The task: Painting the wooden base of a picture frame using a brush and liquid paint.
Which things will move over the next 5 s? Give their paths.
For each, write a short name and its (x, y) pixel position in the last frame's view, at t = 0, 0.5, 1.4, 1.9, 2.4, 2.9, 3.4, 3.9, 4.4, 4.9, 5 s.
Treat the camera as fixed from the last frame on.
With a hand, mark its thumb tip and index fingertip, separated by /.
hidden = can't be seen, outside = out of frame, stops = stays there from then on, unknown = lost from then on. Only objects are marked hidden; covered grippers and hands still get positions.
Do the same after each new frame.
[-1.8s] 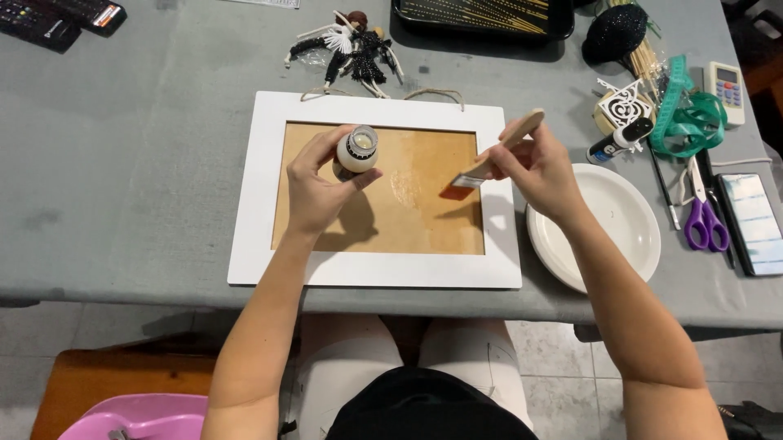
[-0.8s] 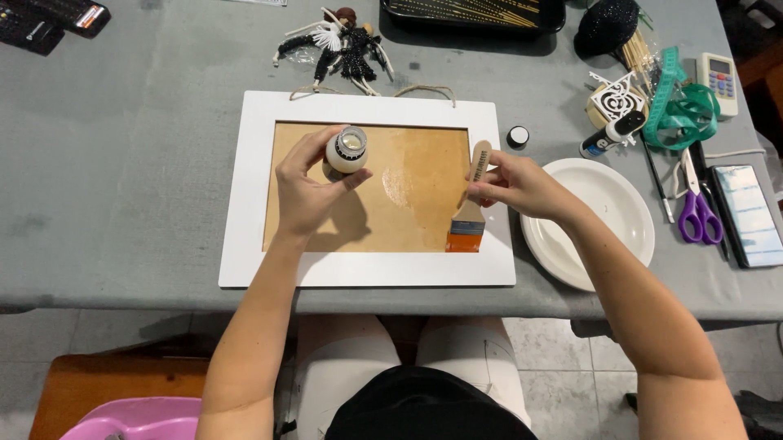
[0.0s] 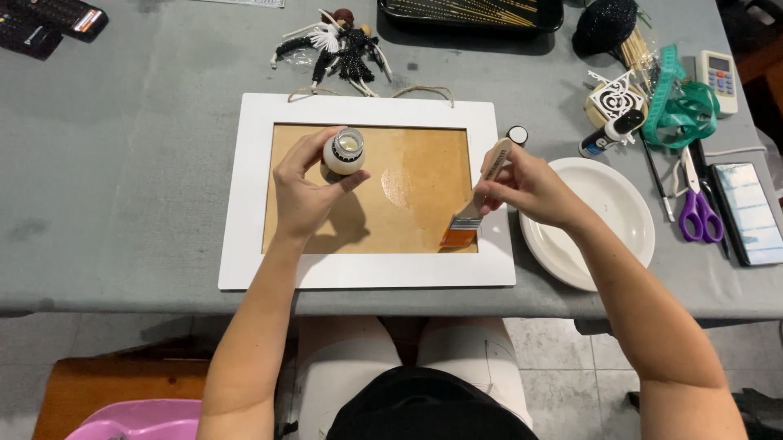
wooden paintbrush with orange bristles: (478, 198) (482, 203) (483, 206) (477, 199) (488, 203) (488, 203) (461, 196) (442, 200) (448, 202) (431, 193) (435, 161)
small open paint bottle: (341, 155) (343, 155) (342, 155) (341, 155) (341, 155) (343, 155) (270, 143) (237, 141) stops
left hand: (370, 175)/(341, 129) (369, 175)/(340, 130) (370, 176)/(340, 129) (369, 175)/(339, 129) (370, 177)/(340, 130) (369, 176)/(339, 130) (301, 168)/(264, 120) (270, 161)/(235, 120) stops
right hand: (476, 192)/(478, 176) (477, 199)/(479, 181) (479, 204)/(486, 185) (467, 192)/(480, 165) (481, 192)/(499, 169) (478, 195)/(499, 175) (456, 190)/(466, 162) (437, 200)/(440, 171) (441, 200)/(451, 170) (422, 191)/(431, 161) (428, 159)/(444, 130)

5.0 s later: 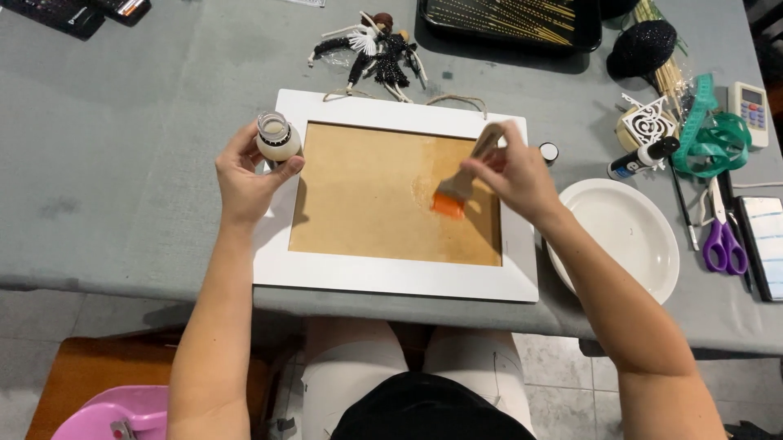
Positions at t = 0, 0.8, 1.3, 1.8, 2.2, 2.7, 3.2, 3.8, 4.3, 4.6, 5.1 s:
wooden paintbrush with orange bristles: (471, 171) (503, 155) (483, 254) (503, 196) (507, 122) (490, 243) (457, 205) (458, 209) (470, 178) (462, 170) (469, 177)
right hand: (464, 169)/(484, 142) (499, 155)/(498, 156) (491, 259)/(473, 259) (498, 192)/(507, 165) (502, 117)/(525, 107) (481, 245)/(491, 242) (456, 196)/(460, 164) (453, 207)/(460, 174) (470, 170)/(485, 139) (462, 165)/(480, 138) (474, 177)/(489, 153)

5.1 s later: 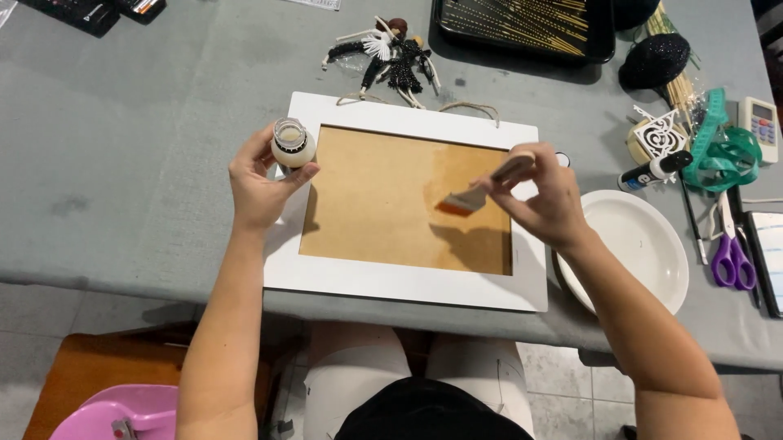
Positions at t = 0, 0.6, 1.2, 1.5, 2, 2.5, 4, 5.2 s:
wooden paintbrush with orange bristles: (485, 187) (480, 238) (482, 233) (484, 225) (477, 177) (474, 211) (501, 236) (476, 187)
right hand: (489, 187)/(506, 164) (482, 221)/(488, 215) (485, 225)/(491, 219) (494, 212)/(487, 209) (483, 163)/(481, 156) (474, 195)/(468, 188) (506, 245)/(499, 238) (481, 205)/(467, 195)

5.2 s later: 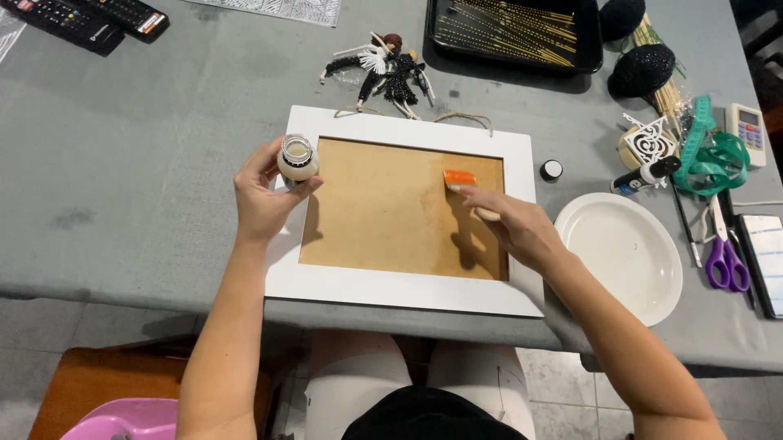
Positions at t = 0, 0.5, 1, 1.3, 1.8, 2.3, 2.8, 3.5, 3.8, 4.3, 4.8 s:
wooden paintbrush with orange bristles: (471, 196) (522, 211) (496, 182) (504, 221) (510, 189) (517, 252) (520, 237) (489, 210) (473, 191) (458, 174) (453, 175)
small open paint bottle: (297, 163) (298, 162) (298, 161) (299, 161) (304, 163) (313, 166) (322, 175) (347, 185) (354, 186) (360, 184) (355, 172)
left hand: (326, 181)/(295, 138) (327, 181)/(297, 138) (328, 182)/(296, 137) (327, 181)/(296, 137) (331, 183)/(302, 137) (337, 189)/(312, 144) (347, 196)/(326, 148) (352, 204)/(349, 166) (351, 203)/(355, 165) (358, 203)/(360, 164) (365, 192)/(353, 150)
right hand: (476, 212)/(462, 203) (528, 223)/(518, 215) (497, 200)/(490, 191) (509, 230)/(502, 227) (510, 197)/(500, 189) (523, 246)/(519, 243) (541, 234)/(530, 227) (511, 201)/(509, 198) (493, 184)/(492, 180) (481, 165)/(476, 159) (481, 160)/(477, 158)

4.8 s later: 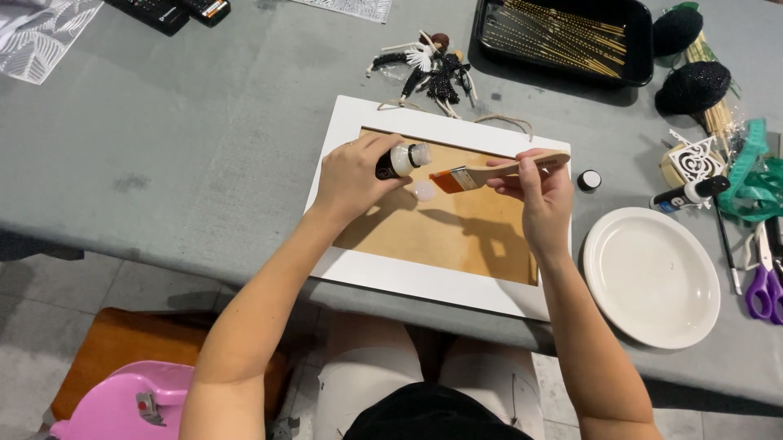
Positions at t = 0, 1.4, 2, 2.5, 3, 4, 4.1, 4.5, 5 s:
wooden paintbrush with orange bristles: (497, 172) (448, 177) (458, 187) (458, 199) (447, 199) (469, 186) (476, 178) (469, 186) (438, 169)
small open paint bottle: (399, 163) (353, 132) (354, 130) (354, 130) (352, 129) (354, 131) (354, 132) (354, 131) (345, 126)
left hand: (406, 183)/(400, 140) (374, 152)/(355, 111) (375, 153)/(355, 112) (374, 152)/(354, 111) (373, 151)/(352, 111) (374, 154)/(353, 112) (374, 154)/(354, 112) (373, 154)/(354, 112) (367, 147)/(341, 105)
right hand: (528, 159)/(522, 157) (449, 173)/(456, 168) (464, 180)/(474, 182) (454, 204)/(465, 198) (437, 226)/(434, 207) (459, 207)/(458, 185) (467, 198)/(467, 178) (463, 204)/(460, 182) (429, 191)/(431, 171)

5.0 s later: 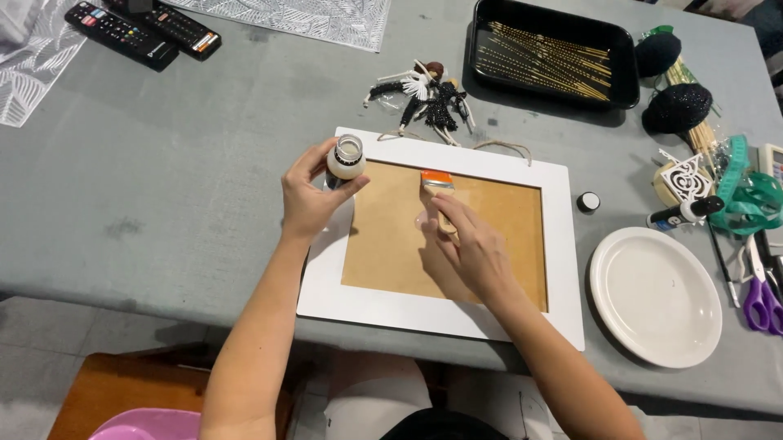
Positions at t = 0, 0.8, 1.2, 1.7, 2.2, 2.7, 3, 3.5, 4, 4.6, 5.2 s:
wooden paintbrush with orange bristles: (442, 202) (413, 199) (400, 204) (390, 200) (401, 196) (377, 202) (372, 196) (375, 196) (380, 204) (390, 203) (378, 194)
small open paint bottle: (345, 161) (341, 159) (339, 155) (337, 157) (336, 158) (334, 157) (334, 157) (333, 156) (334, 158) (332, 155) (329, 154)
left hand: (369, 182)/(340, 140) (367, 177)/(337, 138) (365, 172)/(333, 136) (364, 171)/(330, 135) (364, 172)/(329, 136) (362, 172)/(327, 134) (361, 171)/(326, 134) (361, 170)/(325, 134) (360, 171)/(326, 134) (359, 169)/(324, 132) (356, 168)/(320, 131)
right hand: (434, 224)/(434, 203) (404, 222)/(403, 200) (390, 226)/(389, 204) (378, 221)/(379, 198) (404, 221)/(396, 212) (376, 221)/(365, 209) (371, 212)/(365, 203) (383, 219)/(366, 207) (401, 228)/(370, 212) (384, 196)/(388, 181) (374, 202)/(371, 193)

